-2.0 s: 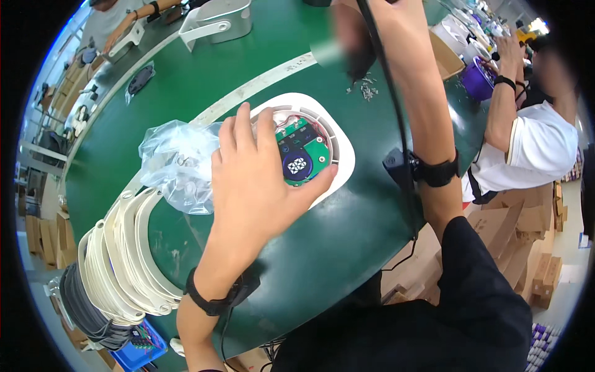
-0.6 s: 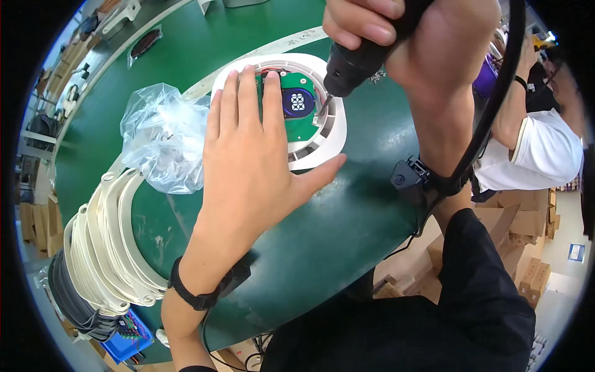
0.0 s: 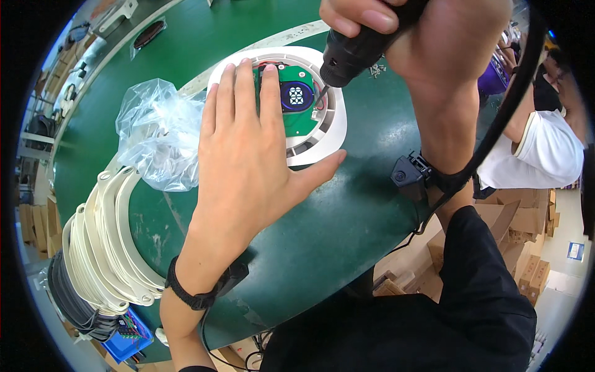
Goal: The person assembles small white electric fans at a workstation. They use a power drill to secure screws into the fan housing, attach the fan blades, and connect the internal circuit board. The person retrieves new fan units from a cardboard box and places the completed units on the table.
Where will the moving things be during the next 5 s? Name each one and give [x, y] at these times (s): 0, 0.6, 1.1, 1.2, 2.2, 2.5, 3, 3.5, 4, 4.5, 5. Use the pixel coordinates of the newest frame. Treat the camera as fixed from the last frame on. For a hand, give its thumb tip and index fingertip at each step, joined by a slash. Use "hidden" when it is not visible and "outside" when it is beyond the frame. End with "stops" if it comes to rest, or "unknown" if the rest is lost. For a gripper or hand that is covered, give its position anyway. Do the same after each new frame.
white fan housing: [277, 108] [280, 107] [276, 108] [274, 108] [279, 106] [281, 113] [273, 110] [275, 113] [264, 129] [268, 128] [277, 131]
black and orange electric screwdriver: [377, 26] [378, 21] [372, 25] [366, 25] [386, 7] [429, 22] [423, 72] [381, 73] [389, 73] stops
green circuit board with display: [285, 100] [289, 100] [285, 100] [283, 100] [279, 102] [273, 100] [263, 97] [259, 99] [252, 110] [243, 112] [249, 104]

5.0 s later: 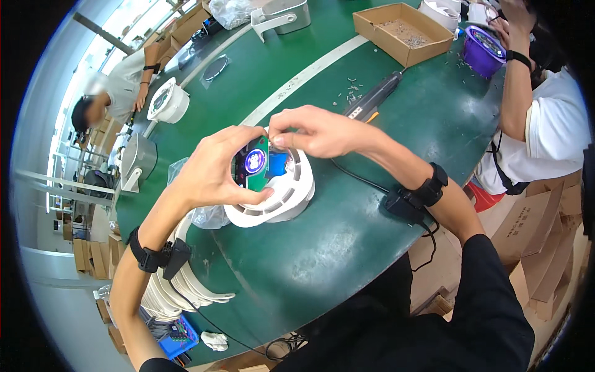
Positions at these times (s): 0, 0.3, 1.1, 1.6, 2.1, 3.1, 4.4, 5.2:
white fan housing: [271, 181] [278, 178] [278, 178] [278, 178] [278, 178] [282, 165] [286, 176] [246, 210]
black and orange electric screwdriver: [374, 99] [374, 99] [374, 99] [374, 99] [374, 99] [370, 100] [284, 72] [276, 70]
green circuit board with display: [253, 165] [235, 176] [273, 153] [273, 153] [273, 153] [271, 150] hidden hidden
blue battery pack: [276, 165] [265, 172] [259, 333] hidden hidden hidden hidden hidden
left hand: [262, 194]/[262, 136] [244, 203]/[246, 147] outside/[264, 341] outside [330, 316]/[336, 306] [315, 173]/[297, 137] [294, 187]/[265, 130] [232, 153]/[279, 82]
right hand: [275, 147]/[278, 146] [273, 132]/[280, 140] [407, 30]/[370, 15] [448, 98]/[437, 92] [442, 130]/[428, 110] [373, 108]/[353, 93] [247, 113]/[248, 81] [252, 92]/[206, 27]

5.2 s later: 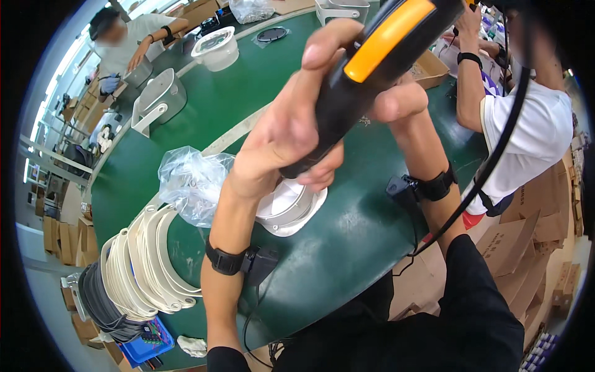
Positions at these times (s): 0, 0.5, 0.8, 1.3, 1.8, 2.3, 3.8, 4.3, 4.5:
white fan housing: [290, 200] [285, 171] [284, 153] [285, 152] [282, 154] [290, 151] stops
black and orange electric screwdriver: [372, 70] [341, 60] [329, 77] [327, 91] [321, 96] [322, 99] [322, 98] [319, 104] [318, 104]
left hand: [311, 133]/[337, 82] [285, 190]/[291, 117] [278, 179]/[277, 104] [279, 174]/[281, 103] [277, 175]/[279, 105] [283, 175]/[283, 105] stops
right hand: [349, 81]/[296, 4] [320, 45]/[305, 31] [300, 31]/[290, 45] [301, 18]/[300, 45] [301, 18]/[296, 46] [278, 31]/[301, 71] [268, 45]/[278, 66] stops

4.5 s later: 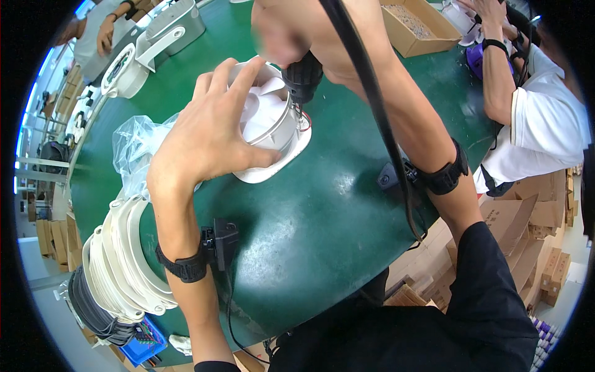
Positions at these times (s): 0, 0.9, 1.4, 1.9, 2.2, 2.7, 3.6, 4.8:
black and orange electric screwdriver: [303, 53] [298, 56] [326, 26] [318, 40] [315, 48] [310, 55] [312, 54] [331, 41]
left hand: [263, 147]/[261, 61] [264, 155]/[255, 64] [269, 130]/[242, 56] [276, 135]/[271, 56] [281, 132]/[268, 64] [279, 132]/[265, 65] [279, 127]/[275, 56] [268, 128]/[273, 62]

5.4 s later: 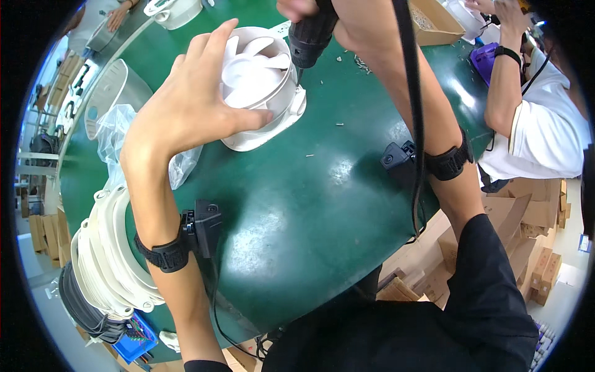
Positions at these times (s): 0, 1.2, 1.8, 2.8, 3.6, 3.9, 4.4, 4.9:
white fan housing: [260, 87] [257, 91] [255, 81] [244, 95] [263, 77] [265, 76] [258, 81] [259, 79]
black and orange electric screwdriver: [314, 19] [289, 29] [321, 8] outside [317, 7] [317, 10] [302, 16] [295, 12]
left hand: [254, 109]/[235, 27] [252, 115]/[231, 34] [279, 95]/[214, 38] [290, 61]/[285, 38] [268, 91]/[258, 15] [269, 89]/[255, 16] [262, 93]/[248, 23] [261, 94]/[251, 22]

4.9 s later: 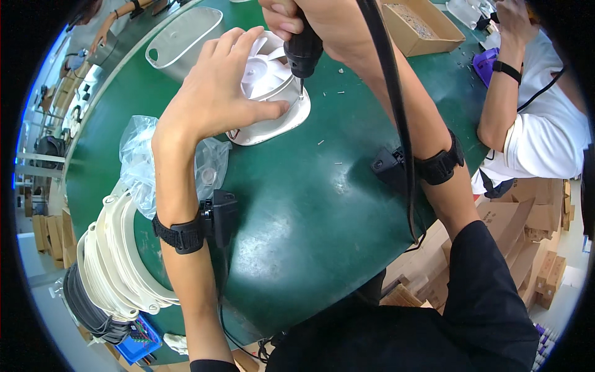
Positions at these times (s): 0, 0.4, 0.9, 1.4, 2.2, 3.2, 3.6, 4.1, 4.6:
white fan housing: [269, 88] [272, 86] [267, 71] [251, 82] [273, 83] [291, 87] [291, 87] [291, 86] [297, 83]
black and orange electric screwdriver: [305, 28] [316, 24] outside outside outside outside outside outside outside
left hand: [271, 103]/[261, 31] [274, 101]/[264, 28] [314, 87]/[315, 68] [254, 92]/[232, 27] [268, 114]/[253, 27] [291, 114]/[265, 33] [289, 120]/[272, 34] [293, 117]/[271, 31] [310, 110]/[327, 40]

